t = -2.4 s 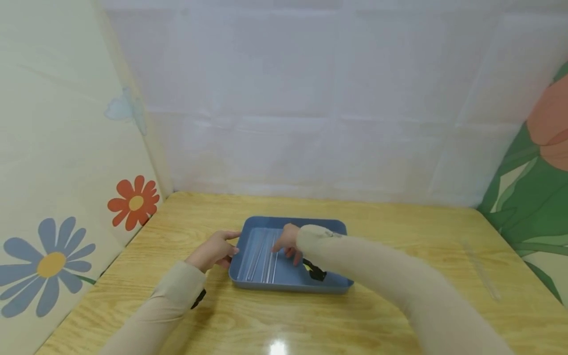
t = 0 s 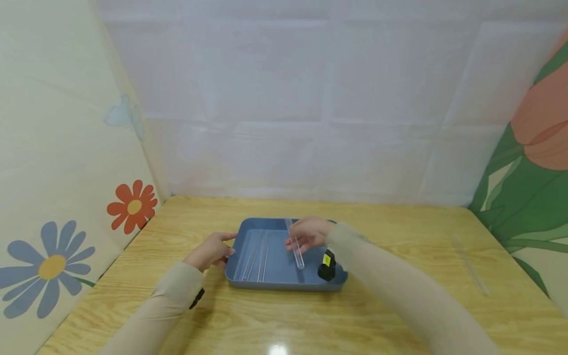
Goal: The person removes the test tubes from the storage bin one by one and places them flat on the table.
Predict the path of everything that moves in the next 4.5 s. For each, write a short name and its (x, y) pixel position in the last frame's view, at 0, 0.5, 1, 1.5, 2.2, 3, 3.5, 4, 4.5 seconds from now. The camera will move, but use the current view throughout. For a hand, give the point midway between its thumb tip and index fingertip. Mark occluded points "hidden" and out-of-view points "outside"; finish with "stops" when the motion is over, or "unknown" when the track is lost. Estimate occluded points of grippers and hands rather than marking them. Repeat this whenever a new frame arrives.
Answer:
clear glass test tube: (295, 244) (304, 245) (309, 246) (315, 245) (328, 245) (343, 247) (355, 251) (370, 257) (377, 260)
right hand: (279, 232) (288, 231) (294, 231) (301, 230) (313, 230) (328, 233) (339, 238) (353, 243) (360, 246)

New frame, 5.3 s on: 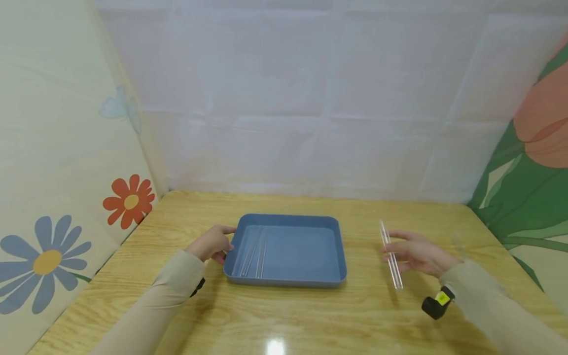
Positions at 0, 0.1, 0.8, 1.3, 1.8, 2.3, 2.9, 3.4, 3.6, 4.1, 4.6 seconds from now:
clear glass test tube: (390, 255) (393, 255) (404, 257) (412, 260) (420, 262) (425, 264) (434, 267) (443, 267) (449, 269) (454, 271) (456, 269)
right hand: (374, 241) (376, 241) (390, 243) (398, 246) (407, 248) (410, 249) (419, 253) (429, 253) (434, 253) (437, 255) (438, 254)

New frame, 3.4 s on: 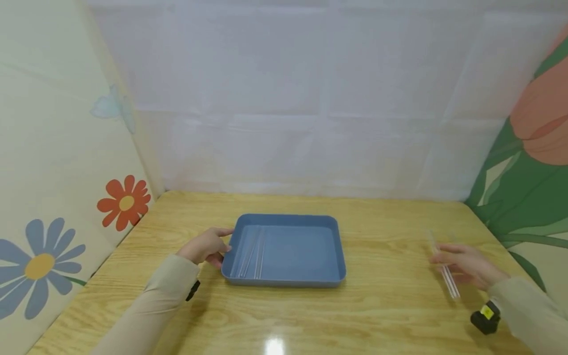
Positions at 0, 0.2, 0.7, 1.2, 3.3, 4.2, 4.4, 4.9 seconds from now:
clear glass test tube: (443, 265) (449, 267) (454, 269) (455, 266) hidden (458, 265) stops

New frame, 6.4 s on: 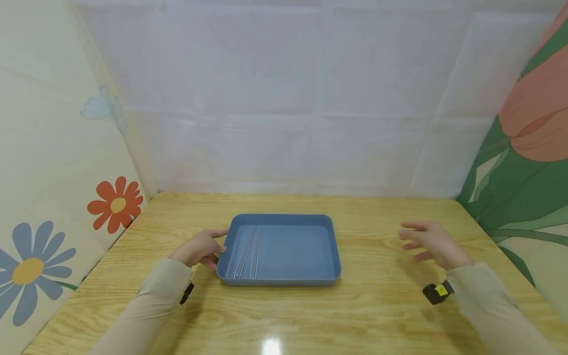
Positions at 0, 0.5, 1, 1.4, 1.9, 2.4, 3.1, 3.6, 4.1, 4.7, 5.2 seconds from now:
right hand: (392, 228) (382, 228) (373, 225) (367, 223) (360, 221) (353, 222) (341, 223) (329, 224) (312, 224) (296, 229) (282, 235)

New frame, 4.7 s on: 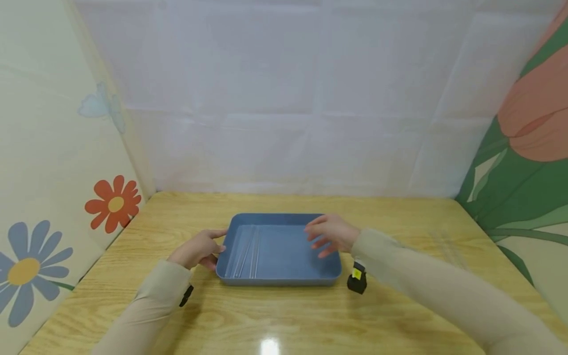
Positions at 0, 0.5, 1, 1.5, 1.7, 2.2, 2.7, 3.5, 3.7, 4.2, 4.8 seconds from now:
clear glass test tube: (255, 252) (255, 252) (255, 252) (255, 252) (255, 252) (255, 252) (257, 254) (263, 253) (263, 253) (268, 242) (285, 232)
right hand: (296, 228) (283, 234) (272, 236) (259, 239) (254, 241) (246, 247) (248, 244) (251, 250) (250, 246) (256, 238) (270, 222)

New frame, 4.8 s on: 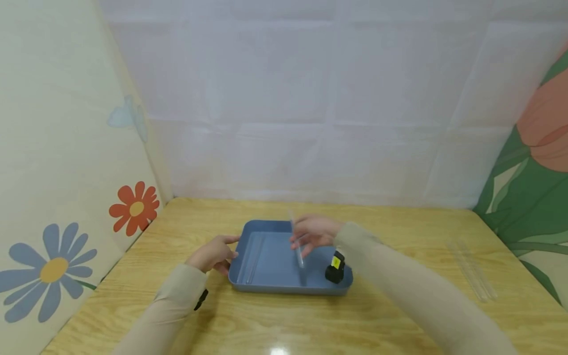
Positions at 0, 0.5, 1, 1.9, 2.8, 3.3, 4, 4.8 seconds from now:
clear glass test tube: (296, 240) (307, 244) (321, 241) (341, 247) (355, 250) (365, 252) (384, 257) (405, 265)
right hand: (282, 229) (292, 233) (307, 228) (326, 235) (340, 238) (350, 240) (368, 245) (391, 254)

